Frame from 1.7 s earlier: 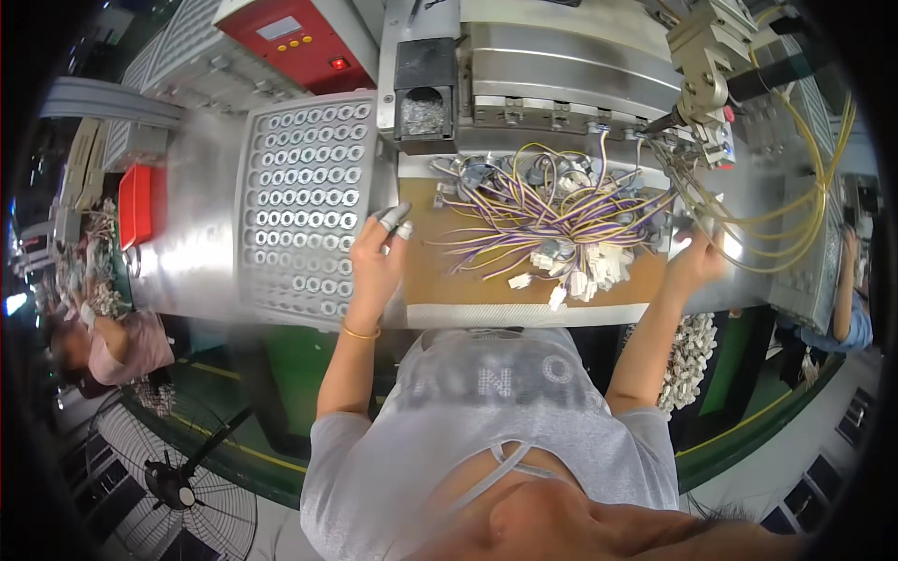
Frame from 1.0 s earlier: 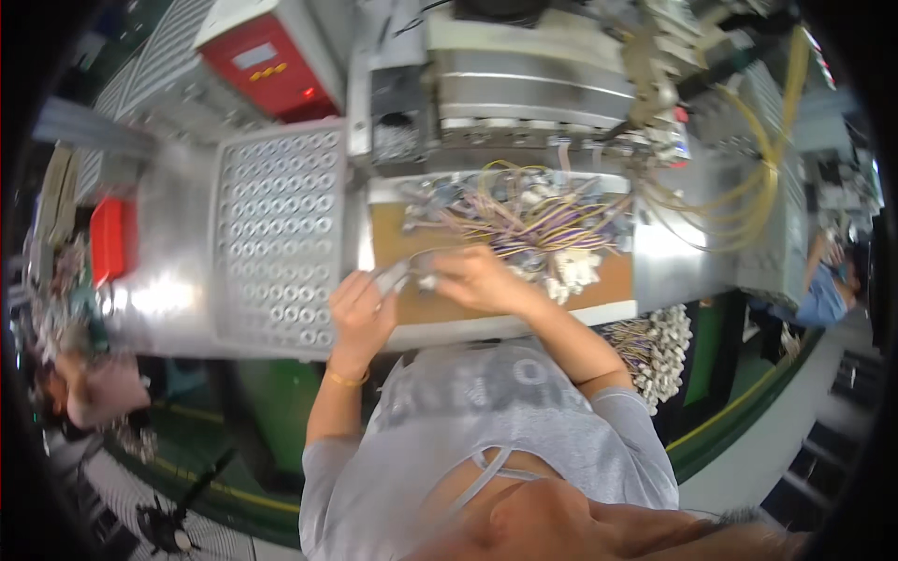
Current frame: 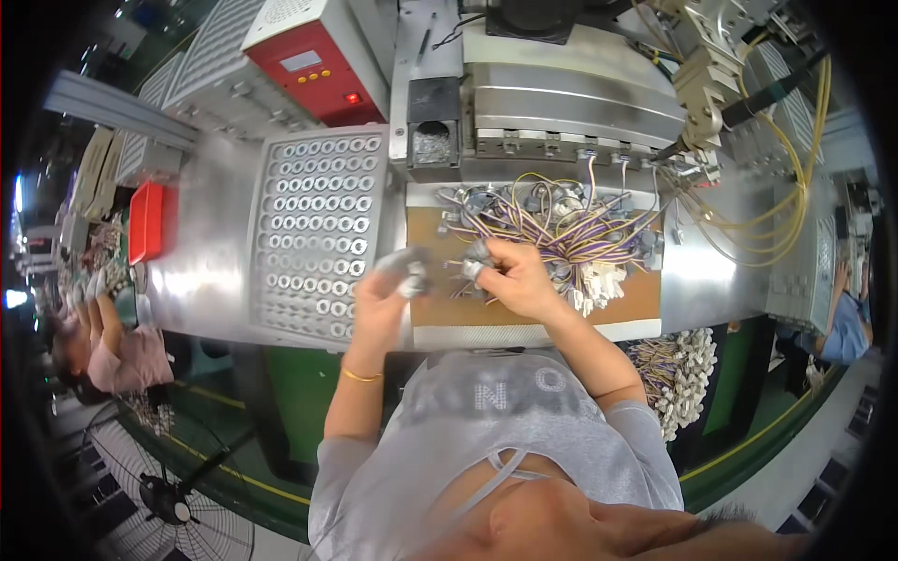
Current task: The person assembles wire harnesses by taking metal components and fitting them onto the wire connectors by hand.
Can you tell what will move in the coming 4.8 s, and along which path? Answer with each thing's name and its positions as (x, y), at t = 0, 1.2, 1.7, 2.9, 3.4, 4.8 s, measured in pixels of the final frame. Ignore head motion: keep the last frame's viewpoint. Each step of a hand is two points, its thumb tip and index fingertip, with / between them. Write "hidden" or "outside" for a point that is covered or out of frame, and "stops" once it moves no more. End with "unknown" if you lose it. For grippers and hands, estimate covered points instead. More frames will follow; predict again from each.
purple and yellow wire harness: (484, 269) (499, 277) (498, 277) (512, 251) (518, 217) (512, 189)
round metal component: (417, 273) (463, 276) (463, 276) (508, 212) (514, 165) (510, 150)
left hand: (411, 278)/(408, 247) (465, 293)/(458, 255) (465, 293)/(458, 255) (504, 284)/(506, 254) (476, 267)/(482, 248) (371, 269)/(362, 250)
right hand: (469, 271)/(469, 267) (489, 273)/(495, 274) (486, 272)/(492, 273) (505, 224)/(500, 217) (529, 168)/(523, 172) (537, 244)/(533, 236)

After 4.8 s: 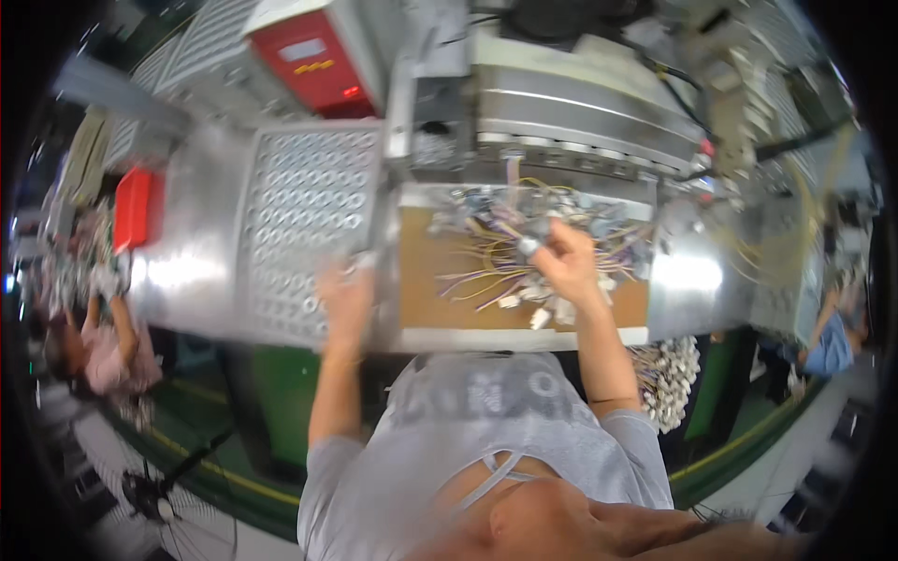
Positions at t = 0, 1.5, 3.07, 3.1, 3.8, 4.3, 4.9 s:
purple and yellow wire harness: (533, 252) (519, 271) (524, 279) (524, 279) (554, 260) (556, 221) hidden
round metal component: hidden (483, 260) (498, 273) (497, 273) (542, 214) (568, 177) hidden
left hand: (357, 272)/(348, 252) (473, 271)/(472, 241) (485, 285)/(485, 251) (485, 285)/(485, 252) (520, 258)/(523, 227) (471, 260)/(474, 239) (460, 281)/(464, 268)
right hand: (528, 250)/(524, 242) (504, 272)/(502, 259) (517, 281)/(517, 269) (517, 279)/(522, 273) (562, 227)/(558, 226) (561, 182)/(560, 189) (565, 207)/(565, 208)

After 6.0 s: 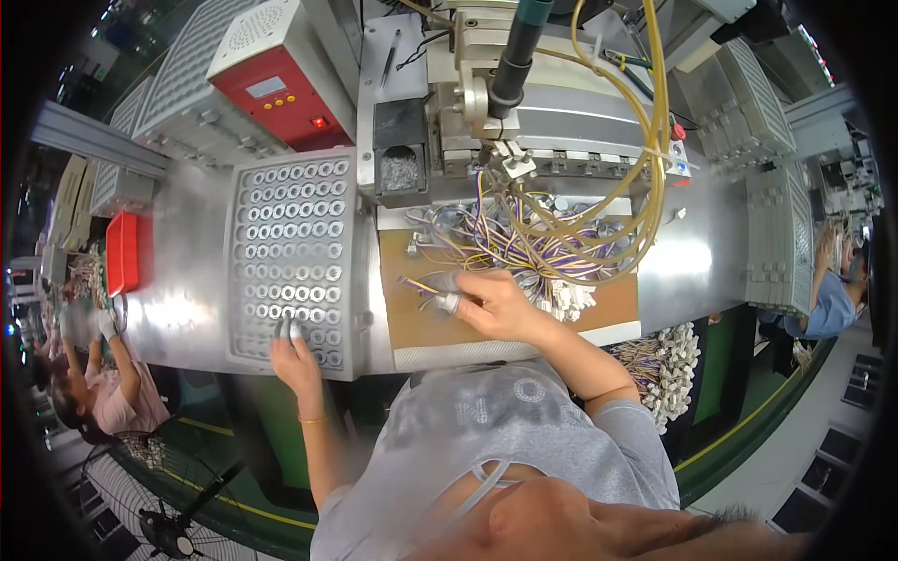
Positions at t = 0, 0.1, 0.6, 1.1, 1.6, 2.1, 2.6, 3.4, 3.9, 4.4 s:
purple and yellow wire harness: (449, 297) (450, 292) (454, 290) (460, 294) (469, 282) (561, 251) (551, 226) hidden hidden (562, 207)
purple and yellow wire harness: hidden hidden hidden hidden hidden hidden hidden (438, 286) (454, 296) (469, 298)
round metal component: hidden (312, 339) (379, 300) (421, 297) (443, 275) hidden hidden hidden hidden (557, 168)
left hand: (301, 333)/(294, 325) (311, 342)/(298, 333) (379, 304)/(371, 274) (427, 306)/(425, 271) (433, 274)/(444, 259) (495, 269)/(491, 234) (448, 292)/(450, 272) (414, 297)/(411, 272) (405, 306)/(410, 284) (327, 344)/(315, 338)
right hand: (449, 304)/(451, 298) (449, 298)/(453, 296) (448, 290)/(443, 284) (449, 292)/(454, 292) (466, 283)/(460, 273) (580, 195)/(580, 205) (577, 168)/(567, 174) (439, 281)/(437, 274) (457, 300)/(461, 293) (465, 306)/(480, 301)

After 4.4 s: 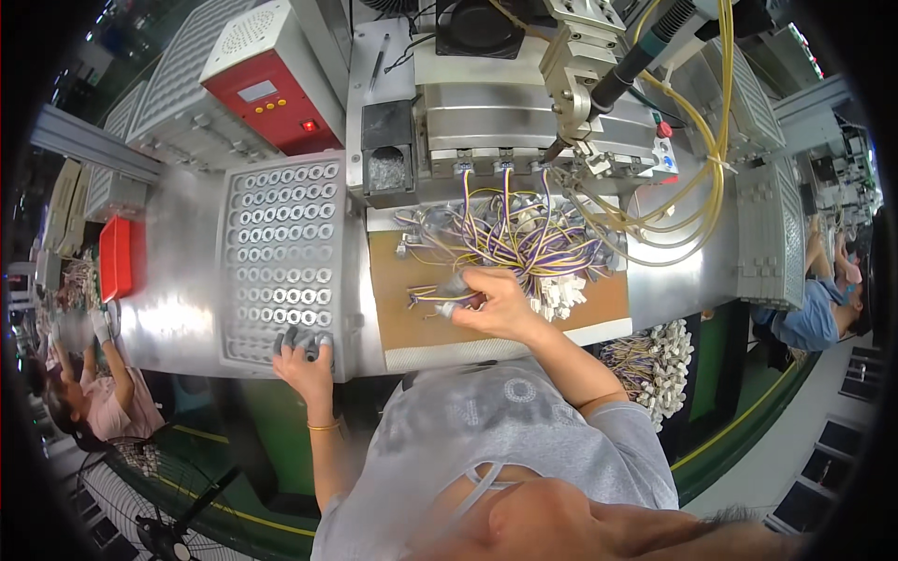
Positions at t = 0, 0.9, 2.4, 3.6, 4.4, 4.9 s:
purple and yellow wire harness: (456, 297) (483, 287) (631, 216) (552, 201) stops
purple and yellow wire harness: hidden hidden hidden (536, 281) (568, 240) (574, 219)
round metal component: (321, 338) (445, 284) hidden (542, 166) stops
round metal component: hidden hidden hidden (510, 263) (579, 197) (588, 176)
left hand: (319, 346)/(306, 341) (439, 296)/(438, 264) (508, 250)/(513, 234) (496, 253)/(509, 240) (507, 278)/(510, 244) (460, 316)/(464, 297)
right hand: (453, 306)/(468, 300) (472, 290)/(470, 284) (659, 183)/(666, 169) (532, 280)/(525, 265) (588, 192)/(588, 191) (591, 182)/(586, 182)

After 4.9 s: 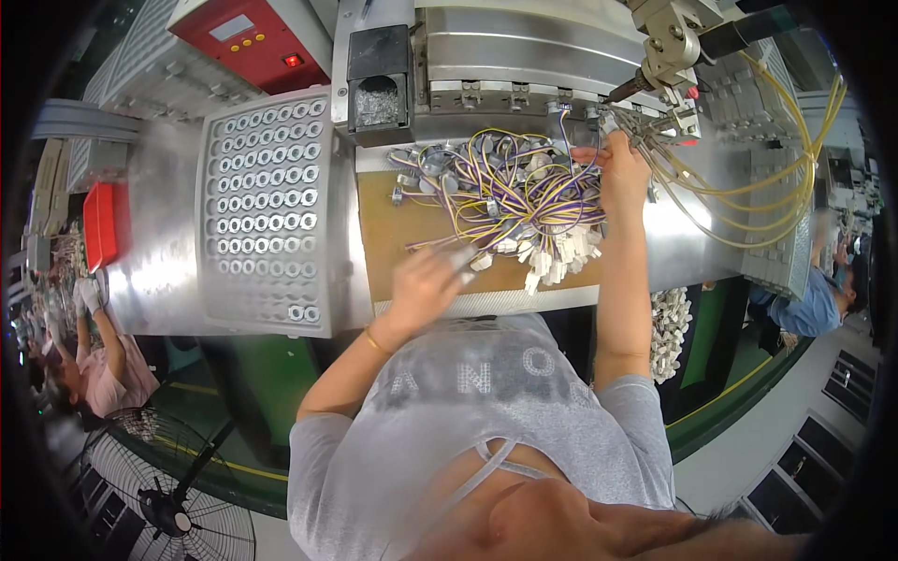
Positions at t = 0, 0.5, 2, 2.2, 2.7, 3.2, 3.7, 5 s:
purple and yellow wire harness: (589, 171) (602, 153) stops
purple and yellow wire harness: (456, 238) (456, 238) (456, 238) (428, 238) (424, 243) (442, 243) (451, 250) (481, 259)
round metal component: hidden hidden (293, 314) (293, 314) (293, 314) (291, 301) (289, 285) (450, 261)
left hand: (457, 268)/(462, 248) (443, 280)/(449, 271) (394, 315)/(407, 299) (374, 262)/(372, 237) (369, 254)/(368, 231) (315, 292)/(301, 278) (302, 289)/(292, 267) (444, 283)/(439, 236)
right hand: (611, 133)/(604, 133) (489, 277)/(486, 264) (484, 239)/(473, 222) (443, 239)/(429, 227) (442, 242)/(427, 224) (456, 262)/(451, 249) (447, 261)/(454, 255) (477, 270)/(478, 254)

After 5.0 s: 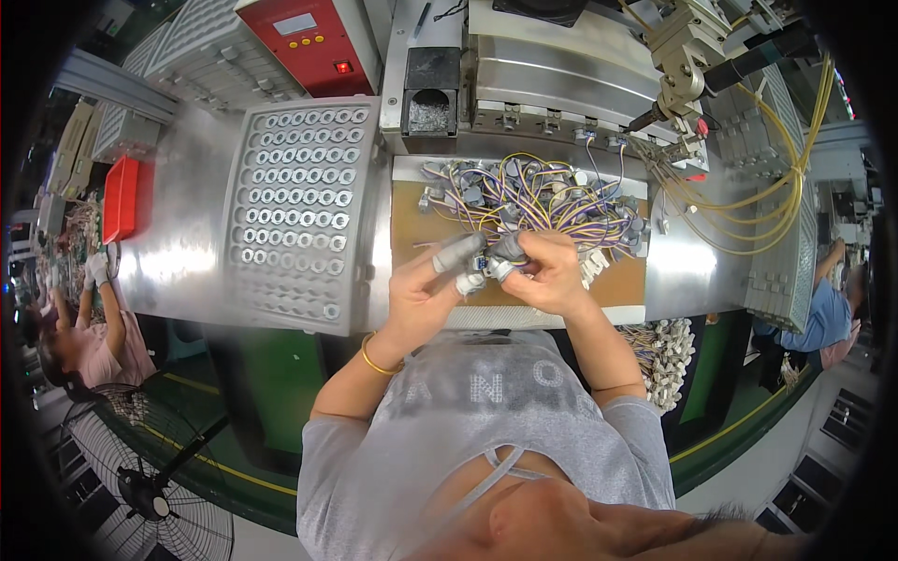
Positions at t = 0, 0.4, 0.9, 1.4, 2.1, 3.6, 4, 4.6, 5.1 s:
purple and yellow wire harness: (509, 262) (502, 258) (515, 255) (539, 272) (615, 225) hidden hidden hidden hidden
purple and yellow wire harness: hidden hidden hidden hidden hidden (478, 256) (466, 242) (502, 258) (497, 248)
round metal component: (480, 262) (481, 250) (496, 239) hidden hidden hidden hidden hidden hidden
round metal component: hidden hidden hidden hidden hidden (236, 257) (331, 230) (469, 254) (473, 234)
left hand: (472, 283)/(472, 239) (477, 263)/(481, 236) (485, 245)/(499, 220) (510, 256)/(515, 253) (409, 231)/(410, 213) (243, 256)/(235, 262) (334, 237)/(330, 213) (465, 267)/(465, 230) (463, 234)/(475, 213)
right hand: (505, 273)/(506, 258) (497, 265)/(504, 264) (502, 242)/(496, 240) (535, 285)/(544, 252) (659, 178)/(653, 178) (486, 264)/(482, 259) (475, 244)/(471, 239) (491, 256)/(498, 254) (486, 248)/(483, 233)

